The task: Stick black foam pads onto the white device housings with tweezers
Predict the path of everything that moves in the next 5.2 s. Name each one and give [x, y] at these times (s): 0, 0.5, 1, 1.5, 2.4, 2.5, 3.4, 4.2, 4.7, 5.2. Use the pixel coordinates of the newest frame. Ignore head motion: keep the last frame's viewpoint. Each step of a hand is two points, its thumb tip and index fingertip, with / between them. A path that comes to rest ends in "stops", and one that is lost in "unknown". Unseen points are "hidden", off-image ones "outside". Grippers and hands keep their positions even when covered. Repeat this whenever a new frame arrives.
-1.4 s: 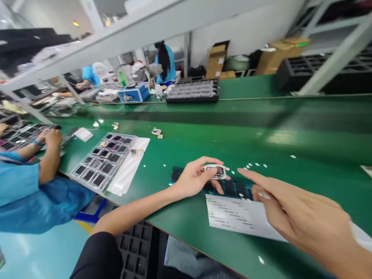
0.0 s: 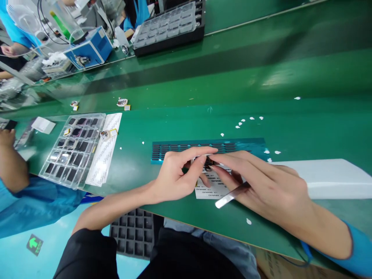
metal tweezers: [234, 193] [230, 198] [232, 198] [235, 198] [240, 198] [243, 195] [235, 198] [245, 180] [240, 196] [228, 202]
white device housing with battery: [203, 163] [204, 166] [204, 164] [205, 167] [201, 165] [203, 163] [206, 171] [206, 170] [205, 165] [204, 169]
left hand: [207, 157]/[220, 153] [208, 160]/[222, 157] [209, 159]/[223, 158] [210, 163]/[225, 161] [209, 159]/[220, 157] [211, 159]/[220, 158] [220, 171]/[220, 176] [219, 167]/[221, 167] [215, 170]/[202, 158] [214, 168]/[203, 167]

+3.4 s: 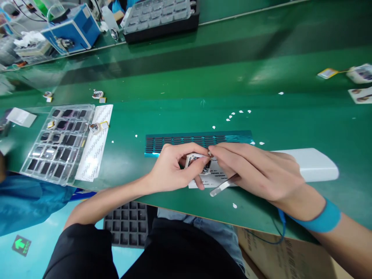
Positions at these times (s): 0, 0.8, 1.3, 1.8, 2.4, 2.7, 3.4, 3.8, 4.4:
metal tweezers: [224, 185] [234, 168] [229, 182] [219, 189] [273, 174] [314, 163] [275, 151] [276, 151] [316, 146]
white device housing with battery: [198, 162] [198, 161] [197, 156] [197, 160] [209, 166] [221, 176] hidden hidden [219, 171]
left hand: [211, 161]/[211, 166] [210, 157]/[212, 158] [207, 160]/[195, 150] [206, 159]/[195, 157] [217, 171]/[216, 161] [225, 188]/[223, 182] [218, 181]/[212, 180] [215, 180]/[212, 179] [221, 176]/[223, 172]
right hand: [226, 155]/[210, 150] [234, 140]/[219, 134] [230, 159]/[211, 142] [219, 162]/[197, 153] [219, 148]/[220, 165] [338, 137]/[262, 165] [254, 149]/[255, 175] [257, 149]/[259, 175] [305, 134]/[275, 146]

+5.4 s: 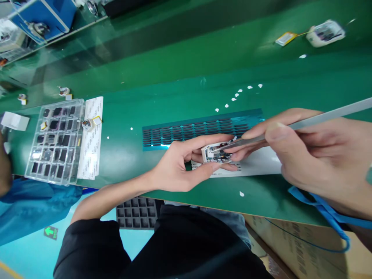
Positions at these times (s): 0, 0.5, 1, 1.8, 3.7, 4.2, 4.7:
metal tweezers: [294, 126] [293, 127] [304, 121] [317, 114] [253, 181] [262, 179] [285, 165]
white device housing with battery: [216, 153] [217, 153] [225, 155] [243, 148] [201, 115] stops
left hand: [226, 167]/[237, 141] [226, 163]/[235, 143] [220, 158]/[235, 148] [232, 146]/[236, 146] [207, 113]/[195, 118] [212, 112]/[195, 119] [206, 115]/[203, 102]

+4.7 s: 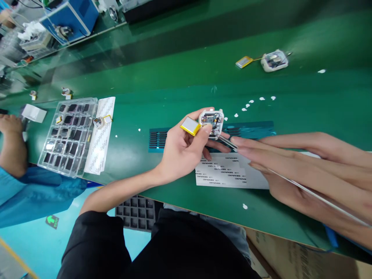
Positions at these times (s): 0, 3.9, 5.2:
metal tweezers: [291, 181] [280, 162] [275, 178]
white device housing with battery: [211, 123] [130, 81] [130, 81]
white device housing with battery: [274, 60] [226, 66] [226, 147]
left hand: [214, 124]/[212, 110] [224, 71]/[223, 67] [242, 143]/[226, 137]
right hand: [274, 180]/[240, 152] [282, 143]/[255, 150] [258, 149]/[236, 148]

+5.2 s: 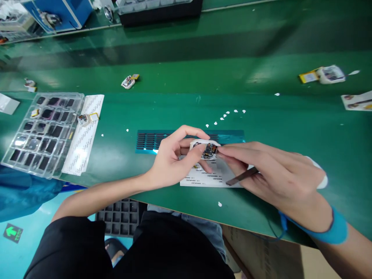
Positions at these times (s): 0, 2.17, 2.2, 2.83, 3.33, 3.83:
metal tweezers: [242, 177] [242, 191] [242, 192] [245, 186] [251, 173] [278, 145]
white device housing with battery: [205, 150] [209, 154] [209, 155] [206, 160] [212, 166] [207, 167]
left hand: [217, 146]/[206, 141] [216, 158]/[202, 149] [217, 159]/[203, 150] [219, 160]/[201, 157] [227, 172]/[218, 164] [215, 168]/[213, 167]

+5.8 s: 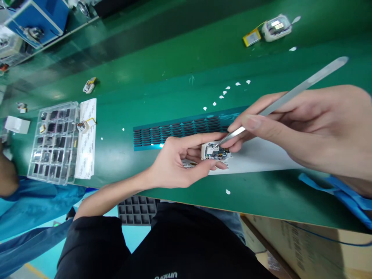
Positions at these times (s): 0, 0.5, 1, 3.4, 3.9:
metal tweezers: [282, 101] [276, 102] [300, 91] [322, 94] [314, 129]
white device housing with battery: [215, 152] [214, 151] [219, 153] [194, 151] [167, 106]
left hand: [220, 165]/[230, 140] [217, 158]/[227, 139] [218, 153]/[227, 148] [198, 144]/[203, 144] [159, 97]/[164, 103]
right hand: [232, 120]/[234, 143] [229, 122]/[232, 145] [263, 111]/[256, 122] [273, 93]/[250, 92] [274, 157]/[260, 126]

